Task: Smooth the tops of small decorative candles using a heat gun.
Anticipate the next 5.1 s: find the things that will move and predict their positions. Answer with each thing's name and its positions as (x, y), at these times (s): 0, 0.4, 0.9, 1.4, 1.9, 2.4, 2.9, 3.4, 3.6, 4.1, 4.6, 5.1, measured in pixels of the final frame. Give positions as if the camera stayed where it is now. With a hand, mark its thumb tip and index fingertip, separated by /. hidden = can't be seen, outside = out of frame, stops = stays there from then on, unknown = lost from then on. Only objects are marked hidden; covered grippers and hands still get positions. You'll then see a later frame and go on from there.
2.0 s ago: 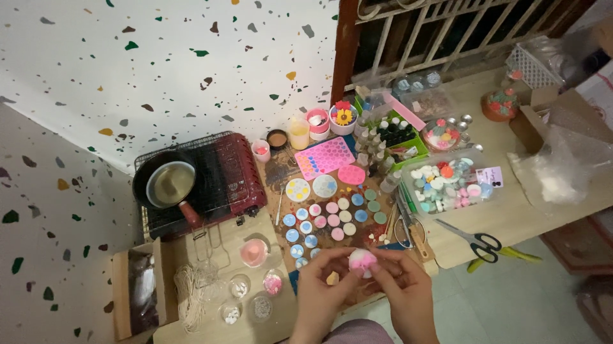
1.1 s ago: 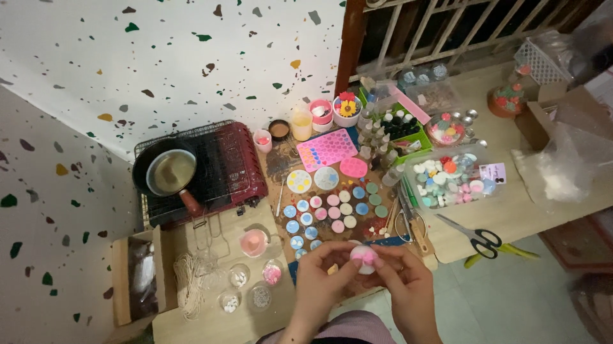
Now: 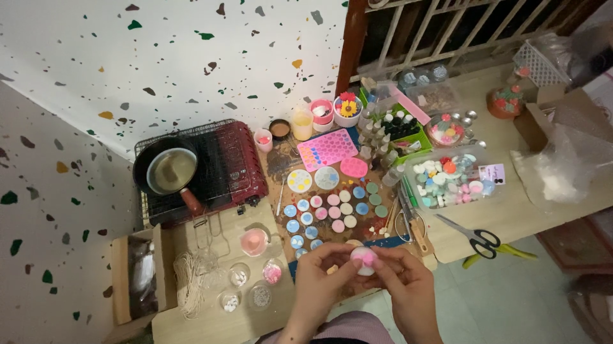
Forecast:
white tealight candle with pink heart: (363, 261) (362, 264) (364, 257) (363, 253) (364, 259) (362, 265) (363, 265) (362, 264) (362, 264) (352, 263) (328, 263) (332, 258)
small pink wax decoration: (369, 257) (367, 259) (369, 255) (368, 255) (368, 260) (364, 265) (365, 267) (365, 270) (365, 274) (416, 226) hidden hidden
left hand: (357, 265)/(357, 251) (374, 287)/(365, 247) (369, 277)/(353, 239) (355, 266)/(355, 237) (362, 268)/(363, 243) (355, 270)/(360, 245) (355, 267)/(360, 245) (359, 273)/(360, 248) (358, 275)/(360, 249) (340, 258)/(352, 245) (313, 254)/(328, 247) (316, 259)/(322, 246)
right hand: (376, 264)/(373, 253) (382, 261)/(369, 248) (385, 280)/(372, 242) (367, 284)/(379, 250) (359, 284)/(374, 251) (352, 288)/(367, 254) (355, 285)/(362, 256) (358, 283)/(361, 260) (358, 286)/(362, 267) (412, 234)/(416, 225) (386, 266)/(387, 260) (378, 266)/(382, 263)

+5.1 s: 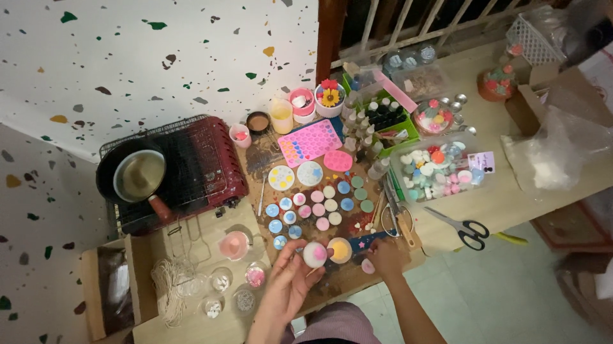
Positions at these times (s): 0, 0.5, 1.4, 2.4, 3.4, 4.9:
white tealight candle with pink heart: (315, 254) (325, 259) (319, 272) (316, 263) (322, 229) (303, 229)
white tealight candle with pink heart: (368, 267) (368, 267) (368, 267) (368, 267) hidden (335, 287)
left hand: (299, 257)/(305, 242) (316, 258)/(328, 237) (323, 256)/(334, 245) (315, 255)/(332, 243) (295, 269)/(306, 266) (319, 274)/(340, 280)
right hand: (369, 252)/(373, 249) (370, 240)/(371, 234) (336, 257)/(330, 251) (361, 229)/(367, 229) (326, 242)/(327, 224) (333, 302)/(340, 276)

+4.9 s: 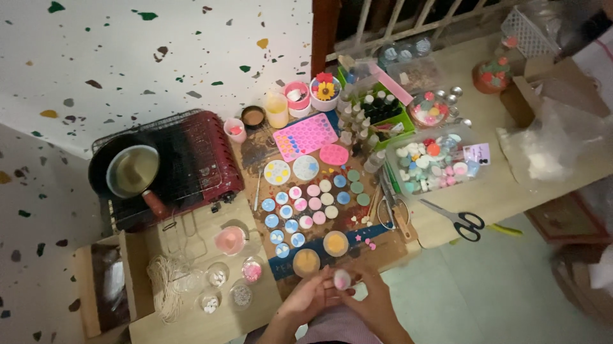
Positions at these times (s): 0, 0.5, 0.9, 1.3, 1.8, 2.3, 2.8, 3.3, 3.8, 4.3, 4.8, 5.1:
white tealight candle with pink heart: (342, 280) (344, 278) (345, 277) (338, 273) (326, 266) (328, 271) (333, 272) (338, 277) (343, 274) (346, 274) (350, 271) (349, 269)
small pink wax decoration: (372, 246) (372, 246) (372, 246) (372, 246) (372, 246) (372, 246) (371, 241) (370, 236) (344, 277) stops
left hand: (326, 266)/(346, 273) (333, 273)/(347, 268) (333, 268)/(350, 264) (327, 268)/(342, 262) (321, 277)/(329, 252) (321, 279)/(332, 254) (318, 283)/(336, 254) (331, 282)/(344, 253) (322, 255)/(350, 250) (339, 270)/(356, 250) (350, 269)/(357, 248) (335, 252)/(356, 242)
right hand: (339, 295)/(347, 269) (343, 289)/(346, 282) (341, 288)/(345, 277) (387, 256)/(390, 249) (372, 242)/(379, 235) (383, 237)/(386, 233) (370, 242)/(373, 232) (370, 238)/(371, 229) (354, 265)/(353, 259) (361, 254)/(357, 253) (358, 263)/(354, 257) (358, 268)/(364, 262)

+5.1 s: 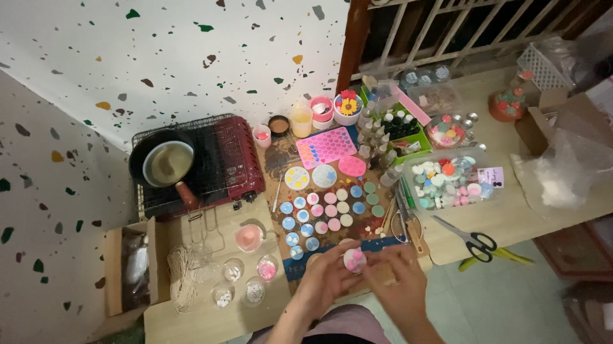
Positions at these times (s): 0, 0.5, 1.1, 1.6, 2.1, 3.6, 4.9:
left hand: (340, 250)/(360, 242) (338, 250)/(362, 243) (354, 272)/(364, 249) (360, 276)/(368, 252) (356, 270)/(367, 251) (349, 258)/(369, 249) (349, 253)/(361, 250)
right hand: (361, 267)/(367, 261) (356, 276)/(363, 266) (373, 268)/(375, 257) (366, 264)/(361, 254) (373, 266)/(368, 250) (364, 274)/(373, 264) (360, 260)/(357, 252)

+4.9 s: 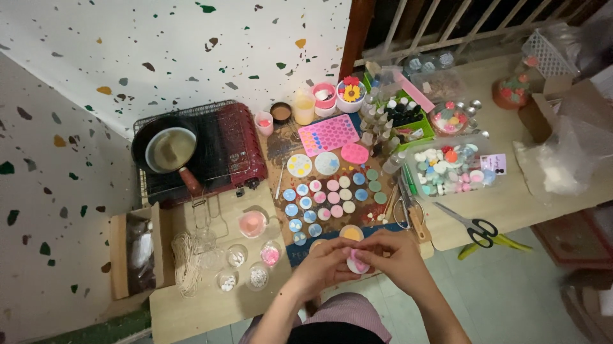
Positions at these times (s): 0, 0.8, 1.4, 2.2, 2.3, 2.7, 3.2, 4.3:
white tealight candle with pink heart: (357, 261) (355, 243) (357, 245) (339, 249) (336, 249) (345, 246) (346, 245) (328, 247)
small pink wax decoration: (356, 255) (358, 240) (355, 241) hidden hidden hidden hidden (375, 241)
left hand: (347, 249)/(359, 246) (348, 235)/(357, 229) (337, 227)/(356, 230) (317, 235)/(339, 233) (316, 236)/(337, 234) (321, 235)/(343, 231) (335, 246)/(346, 231) (332, 254)/(330, 233)
right hand: (358, 256)/(355, 248) (359, 252)/(361, 241) (354, 256)/(354, 231) (378, 248)/(381, 245) (381, 246)/(383, 243) (363, 250)/(366, 236) (348, 256)/(350, 246) (389, 251)/(384, 242)

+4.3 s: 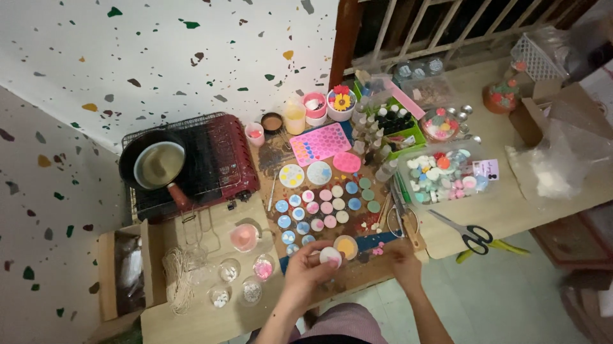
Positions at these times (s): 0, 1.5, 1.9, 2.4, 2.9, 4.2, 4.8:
white tealight candle with pink heart: (329, 258) (346, 268) (349, 268) (349, 270) (351, 269) (352, 259) (351, 259)
small pink wax decoration: (378, 250) (360, 255) (352, 264) (352, 266) (354, 264) (353, 255) (351, 254)
left hand: (333, 265)/(331, 244) (346, 280)/(348, 255) (347, 281)/(350, 256) (347, 283)/(352, 258) (346, 274)/(353, 255) (333, 258)/(349, 244) (333, 258)/(347, 244)
right hand: (392, 261)/(387, 251) (365, 256)/(362, 250) (358, 263)/(353, 259) (356, 264)/(354, 261) (369, 253)/(362, 254) (353, 272)/(359, 261) (364, 273)/(372, 266)

